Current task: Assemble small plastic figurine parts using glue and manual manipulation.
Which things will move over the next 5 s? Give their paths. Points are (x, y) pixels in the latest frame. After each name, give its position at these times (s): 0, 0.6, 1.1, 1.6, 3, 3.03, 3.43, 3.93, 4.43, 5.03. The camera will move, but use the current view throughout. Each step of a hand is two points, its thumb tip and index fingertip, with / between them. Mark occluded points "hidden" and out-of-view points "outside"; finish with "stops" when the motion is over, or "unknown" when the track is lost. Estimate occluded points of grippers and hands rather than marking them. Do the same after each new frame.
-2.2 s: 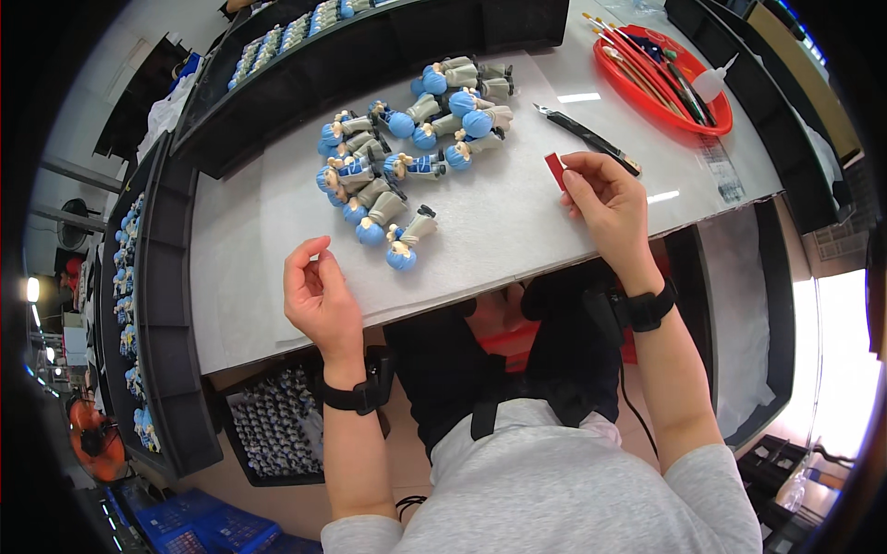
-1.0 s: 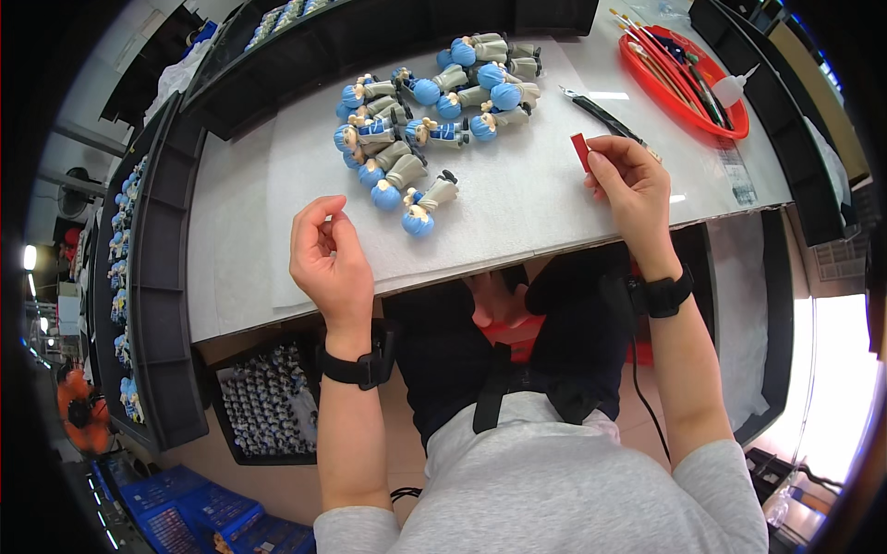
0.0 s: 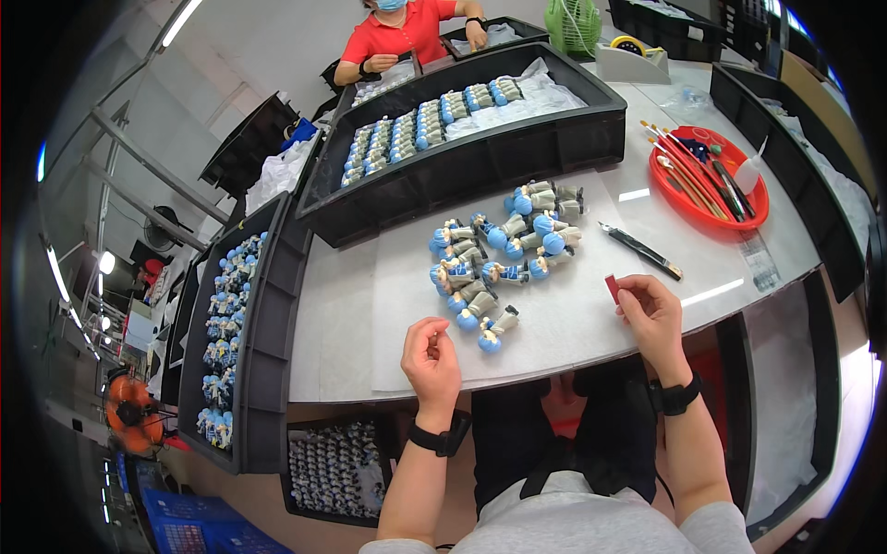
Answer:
small red sanding strip: (613, 288) (614, 292) (621, 290) (597, 304) (585, 310) (584, 308) (586, 296) (584, 296) (584, 297) (577, 308)
blue-haired figurine: (477, 309) (465, 314) (576, 316) stops
left hand: (440, 333)/(445, 324) (461, 327)/(448, 314) (576, 342)/(564, 323) (584, 343)/(568, 327) (587, 346)/(576, 331) (587, 345)/(576, 331) (587, 341)/(573, 327) stops
right hand: (622, 293)/(618, 285) (624, 296)/(620, 278) (633, 294)/(624, 285) (601, 313)/(600, 300) (599, 304)/(602, 287) (596, 309)/(600, 292) (596, 301)/(602, 289) (591, 305)/(598, 295) (593, 298)/(600, 288) (588, 306)/(596, 298)

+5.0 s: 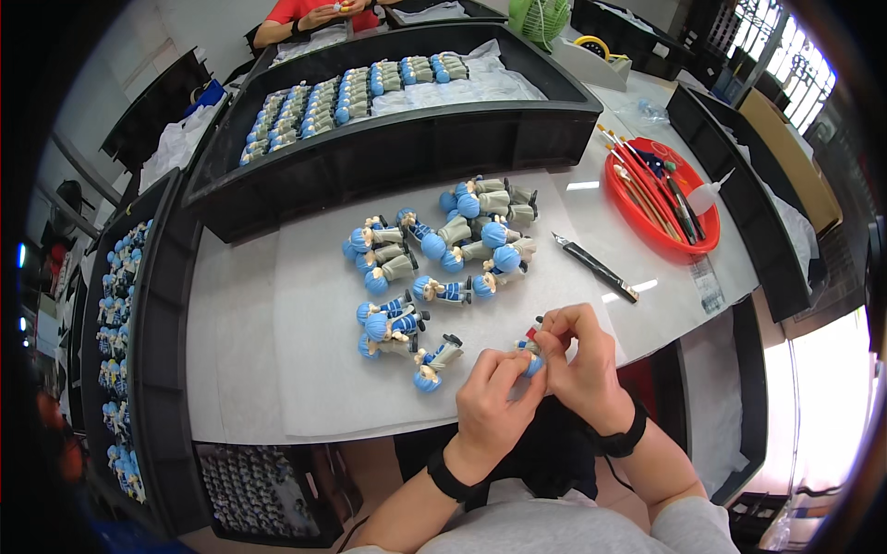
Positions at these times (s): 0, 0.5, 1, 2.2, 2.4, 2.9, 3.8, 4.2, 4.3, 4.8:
small red sanding strip: (532, 334) (537, 329) (539, 327) (561, 311) (572, 317) (568, 327) (584, 325) (556, 341) (547, 352) (544, 358)
blue-haired figurine: (532, 348) (533, 347) (532, 348) (534, 344) (538, 344) (501, 308) (497, 320) stops
blue-haired figurine: (438, 363) (438, 363) (438, 363) (438, 363) (438, 363) (438, 363) (543, 360) (544, 364) stops
left hand: (541, 367)/(528, 356) (542, 369)/(529, 356) (542, 371)/(531, 357) (541, 367)/(530, 358) (540, 367)/(530, 357) (507, 340)/(494, 312) (551, 388)/(537, 372) stops
right hand: (543, 331)/(556, 324) (548, 329)/(560, 322) (549, 330)/(560, 326) (572, 320)/(577, 313) (576, 318)/(597, 312) (574, 325)/(600, 320) (588, 329)/(615, 324) (560, 348)/(577, 344) stops

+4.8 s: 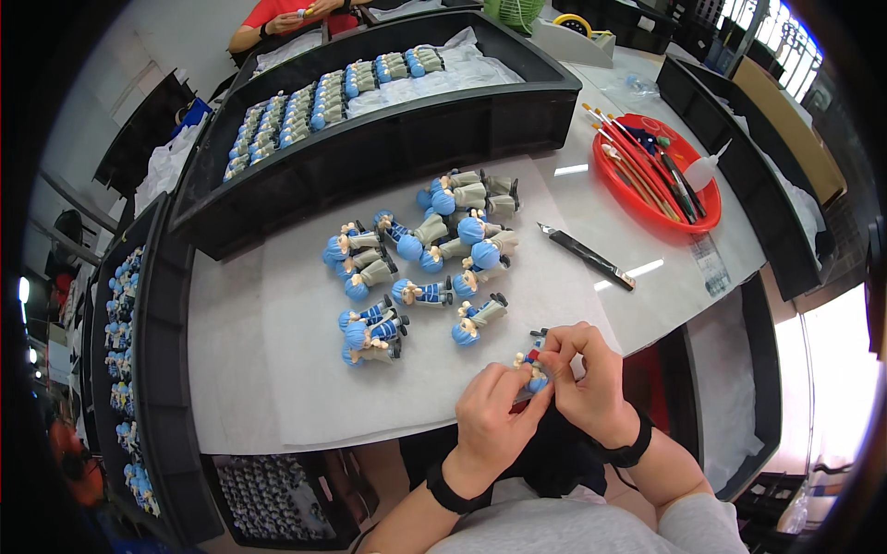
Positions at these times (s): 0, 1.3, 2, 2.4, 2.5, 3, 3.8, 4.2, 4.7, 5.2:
small red sanding strip: (534, 356) (542, 340) (566, 305) (567, 290) (548, 273) (518, 280) stops
blue-haired figurine: (534, 366) (538, 359) (539, 356) (511, 380) (473, 377) (430, 340) (426, 346) stops
left hand: (546, 387)/(531, 374) (548, 382)/(532, 370) (552, 382)/(531, 370) (508, 396)/(499, 375) (473, 396)/(464, 373) (434, 373)/(418, 345) (325, 403)/(308, 386) (325, 414)/(314, 398) (324, 385)/(313, 372) (478, 332)/(456, 311)
right hand: (552, 348)/(564, 342) (553, 339)/(569, 333) (575, 303)/(589, 303) (572, 288)/(583, 276) (558, 279)/(565, 265) (611, 316)/(587, 341) (460, 367)/(456, 356) (470, 383)/(466, 373) (504, 397)/(500, 379) (569, 454)/(561, 436)

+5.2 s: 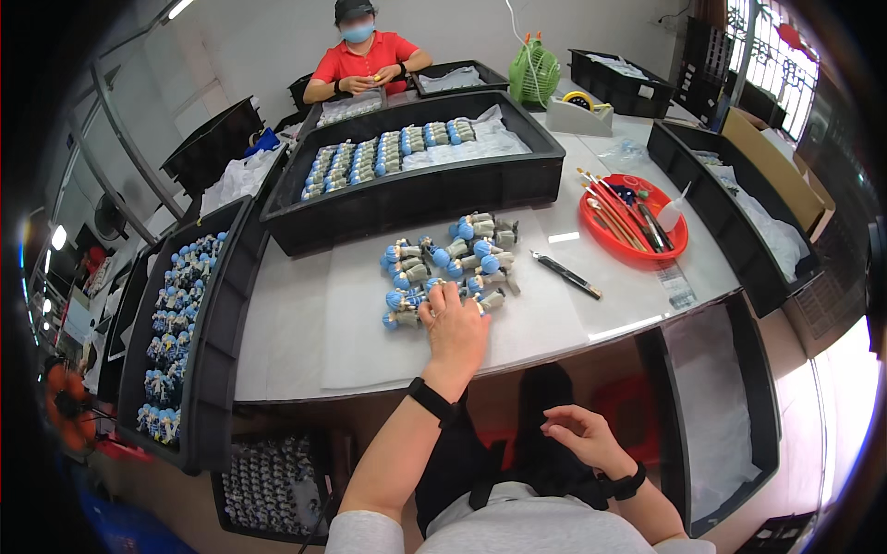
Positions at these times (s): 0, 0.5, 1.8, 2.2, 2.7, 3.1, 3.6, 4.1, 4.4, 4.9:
small red sanding strip: (513, 287) (513, 287) (513, 287) (513, 287) (517, 286) (534, 316) (527, 330) (527, 337) stops
blue-haired figurine: (486, 303) (505, 369) (532, 348) (528, 340) (518, 343) stops
left hand: (486, 321)/(472, 303) (494, 374)/(498, 344) (518, 341)/(523, 319) (517, 343)/(518, 324) (509, 346)/(509, 328) stops
right hand: (552, 429)/(546, 415) (542, 367)/(522, 365) (535, 383)/(554, 342) (565, 357)/(561, 334) (521, 297)/(522, 283) (549, 319)/(542, 312) (531, 346)/(526, 325) (530, 342)/(538, 322) stops

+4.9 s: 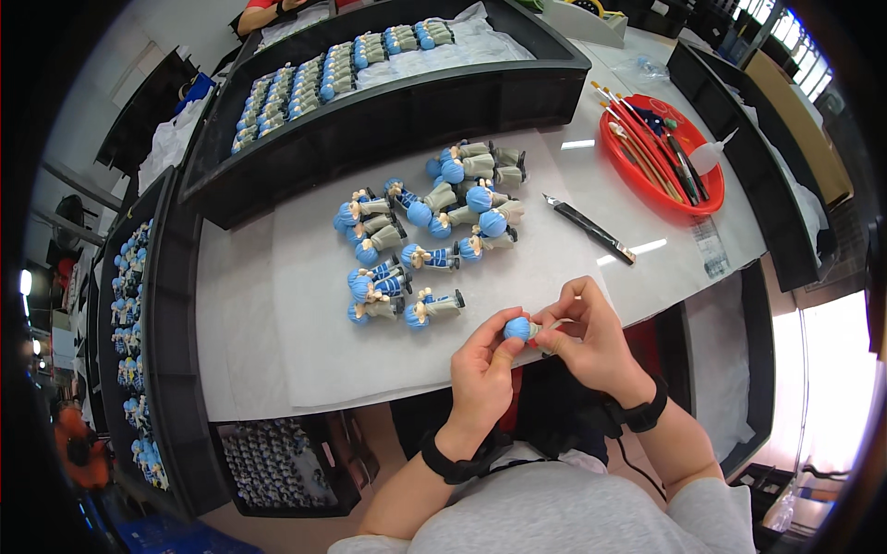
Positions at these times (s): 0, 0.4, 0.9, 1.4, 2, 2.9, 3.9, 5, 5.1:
small red sanding strip: (538, 327) (545, 327) (520, 284) (540, 284) stops
blue-haired figurine: (529, 332) (530, 330) (521, 333) (645, 357) hidden hidden hidden hidden hidden
blue-haired figurine: (432, 307) (432, 307) (432, 307) (432, 307) (432, 307) (432, 307) (441, 307) (467, 299) (468, 300)
left hand: (518, 338)/(519, 310) (517, 335)/(519, 309) (507, 335)/(509, 307) (563, 360)/(561, 313) (507, 326)/(507, 315) (487, 340)/(487, 326) (421, 347)/(415, 328) (445, 297)/(450, 269) (450, 301)/(450, 270)
right hand: (542, 327)/(562, 304) (542, 325)/(564, 303) (539, 264)/(555, 233) (665, 358)/(659, 339) (664, 276)/(665, 285) (608, 282)/(606, 276) (464, 311)/(461, 283) (493, 333)/(497, 289) (491, 339)/(495, 287)

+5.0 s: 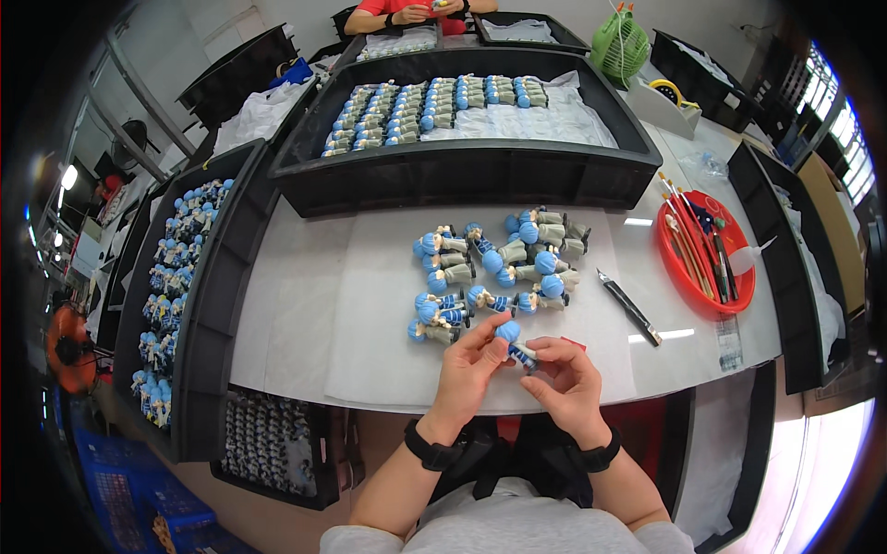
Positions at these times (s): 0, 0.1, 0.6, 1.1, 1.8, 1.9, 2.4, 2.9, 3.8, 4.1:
left hand: (497, 338)/(505, 315) (500, 342)/(505, 316) (497, 344)/(501, 313) (496, 342)/(504, 312) (492, 335)/(509, 320) (493, 334)/(509, 321) (509, 345)/(512, 328) (512, 353)/(516, 329) (497, 354)/(497, 328) (495, 350)/(493, 326)
right hand: (528, 379)/(542, 342) (525, 383)/(541, 340) (538, 381)/(543, 331) (530, 371)/(541, 330) (519, 389)/(537, 337) (521, 388)/(538, 340) (528, 374)/(534, 347) (529, 375)/(534, 349) (632, 354)/(644, 324) (745, 276)/(761, 261)

